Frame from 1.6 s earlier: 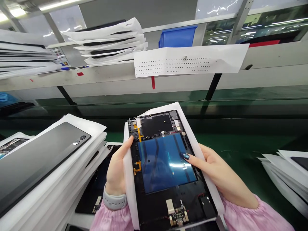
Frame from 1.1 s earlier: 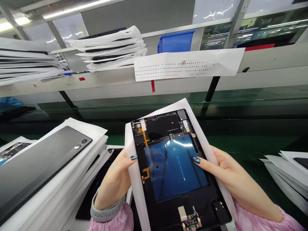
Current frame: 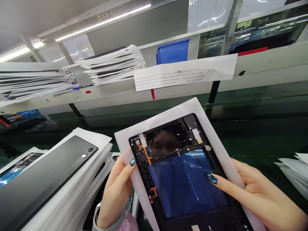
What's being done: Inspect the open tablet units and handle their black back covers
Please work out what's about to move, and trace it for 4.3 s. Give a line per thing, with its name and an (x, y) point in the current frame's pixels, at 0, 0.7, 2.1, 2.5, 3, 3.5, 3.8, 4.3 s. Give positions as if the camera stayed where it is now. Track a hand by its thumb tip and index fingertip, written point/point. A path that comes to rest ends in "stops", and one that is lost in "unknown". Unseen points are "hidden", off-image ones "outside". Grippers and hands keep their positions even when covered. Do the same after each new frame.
open tablet with blue battery: (185, 180) (183, 179) (177, 187) (174, 184) (175, 184) (186, 196) (193, 212) (189, 209)
white foam sheet: (183, 175) (181, 175) (176, 182) (173, 179) (174, 179) (185, 192) (192, 209) (189, 207)
left hand: (132, 157)/(137, 148) (133, 156)/(133, 142) (133, 151)/(127, 139) (133, 152)/(131, 142) (136, 152)/(133, 143) (149, 156)/(141, 140) (155, 169)/(159, 151) (154, 166)/(155, 157)
right hand: (205, 171)/(195, 157) (201, 172)/(190, 157) (198, 171)/(181, 157) (197, 174)/(186, 161) (197, 176)/(186, 161) (205, 184)/(193, 167) (206, 195)/(199, 185) (222, 180)/(222, 173)

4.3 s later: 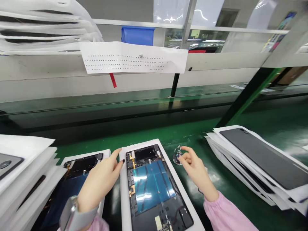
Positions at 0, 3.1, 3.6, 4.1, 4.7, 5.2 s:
tablet with black Positivo back: (7, 166) hidden hidden (142, 163) (150, 156) (138, 160)
white foam sheet: (17, 164) hidden hidden (141, 159) (149, 154) (139, 167)

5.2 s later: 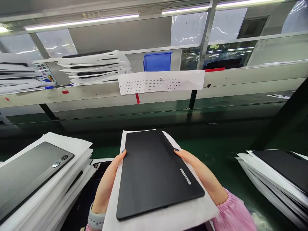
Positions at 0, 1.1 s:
white foam sheet: (155, 181) (147, 176)
left hand: (131, 153)/(141, 152) (146, 165)/(148, 150)
right hand: (171, 151)/(166, 150) (165, 163)/(167, 163)

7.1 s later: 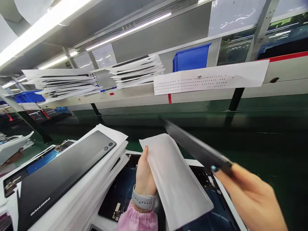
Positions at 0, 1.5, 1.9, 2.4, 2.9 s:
tablet with black Positivo back: hidden (165, 163) (164, 166) (181, 176) (181, 172)
white foam sheet: (176, 180) (162, 169) (162, 169) (179, 175) (178, 172)
left hand: (150, 147)/(163, 144) (137, 147)/(153, 137) (137, 146)/(150, 135) (147, 146)/(167, 135) (151, 144)/(165, 136)

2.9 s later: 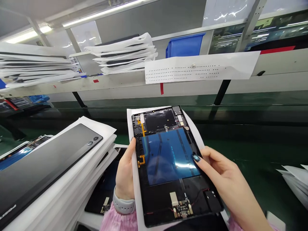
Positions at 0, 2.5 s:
tablet with black Positivo back: (171, 164) (212, 186)
white foam sheet: (168, 164) (211, 179)
left hand: (140, 137)/(156, 128) (161, 168)/(159, 153)

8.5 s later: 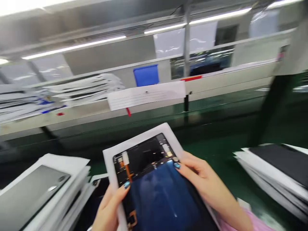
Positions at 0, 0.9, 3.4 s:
tablet with black Positivo back: (161, 192) (156, 192) (165, 219)
white foam sheet: (159, 187) (155, 187) (167, 215)
right hand: (173, 162)/(182, 181) (180, 174)/(176, 174) (200, 230)/(192, 215)

